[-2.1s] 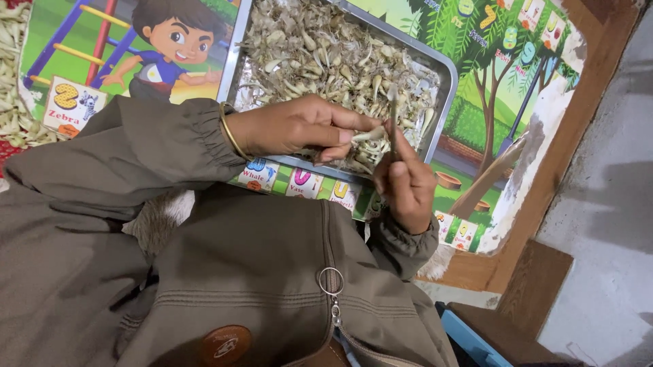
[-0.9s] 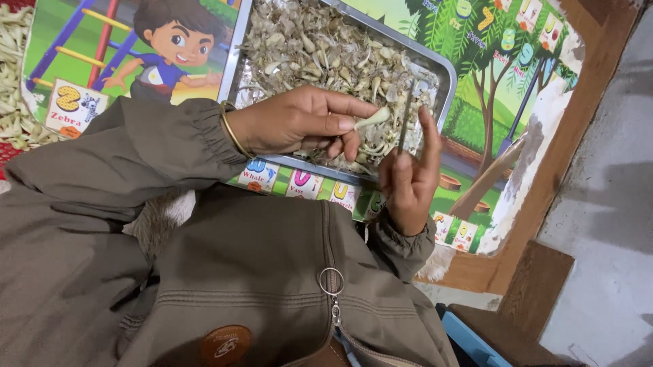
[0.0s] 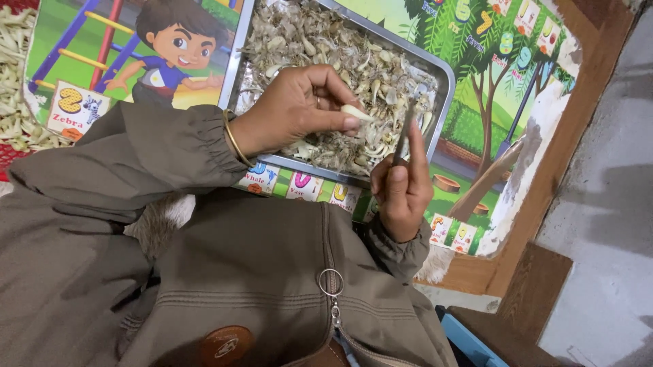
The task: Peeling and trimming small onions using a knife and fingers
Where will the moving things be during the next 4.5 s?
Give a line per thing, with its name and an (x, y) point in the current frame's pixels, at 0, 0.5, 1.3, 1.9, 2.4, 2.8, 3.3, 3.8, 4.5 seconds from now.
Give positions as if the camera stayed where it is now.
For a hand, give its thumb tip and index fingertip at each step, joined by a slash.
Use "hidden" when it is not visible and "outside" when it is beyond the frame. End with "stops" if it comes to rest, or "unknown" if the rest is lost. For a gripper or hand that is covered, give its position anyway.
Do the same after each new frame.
small knife with yellow handle: (403, 138) (373, 120) (367, 133) (426, 138) (424, 128) (388, 142) (365, 136) (381, 141) (359, 158)
small pale onion: (354, 112) (355, 118) (354, 121) (364, 127) (364, 123) (368, 96) (357, 134) (365, 137) (363, 152)
left hand: (349, 126)/(346, 108) (350, 130)/(346, 116) (347, 130)/(347, 117) (350, 133)/(350, 123) (351, 124)/(359, 110) (356, 101)/(369, 59) (355, 148)/(382, 72) (353, 138)/(362, 133) (346, 149)/(355, 142)
right hand: (395, 163)/(416, 123) (374, 152)/(383, 121) (366, 158)/(385, 124) (426, 140)/(438, 110) (417, 148)/(434, 117) (382, 170)/(377, 154) (372, 165)/(382, 122) (385, 172)/(383, 136) (368, 178)/(367, 146)

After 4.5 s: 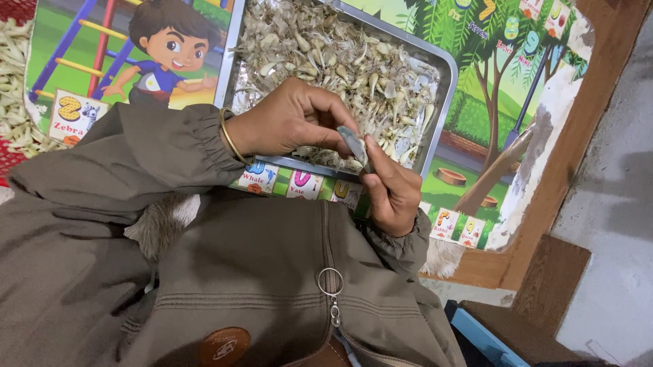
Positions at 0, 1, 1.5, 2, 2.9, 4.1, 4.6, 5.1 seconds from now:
small knife with yellow handle: (358, 152) (357, 154) (380, 160) (355, 148) (390, 117) (334, 123) (205, 111) (196, 118)
small pale onion: (361, 146) (360, 145) (360, 145) (357, 139) (352, 128) (234, 85) (182, 106) (180, 112)
left hand: (344, 143)/(353, 136) (344, 143)/(352, 144) (347, 146)/(354, 138) (347, 149)/(341, 145) (347, 130)/(358, 124) (236, 93)/(237, 75) (175, 120)/(172, 120) (169, 120)/(167, 122)
right hand: (368, 172)/(366, 140) (364, 175)/(367, 145) (386, 183)/(383, 131) (364, 175)/(363, 143) (386, 147)/(368, 112) (326, 132)/(330, 97) (254, 160)/(221, 111) (249, 161)/(212, 119)

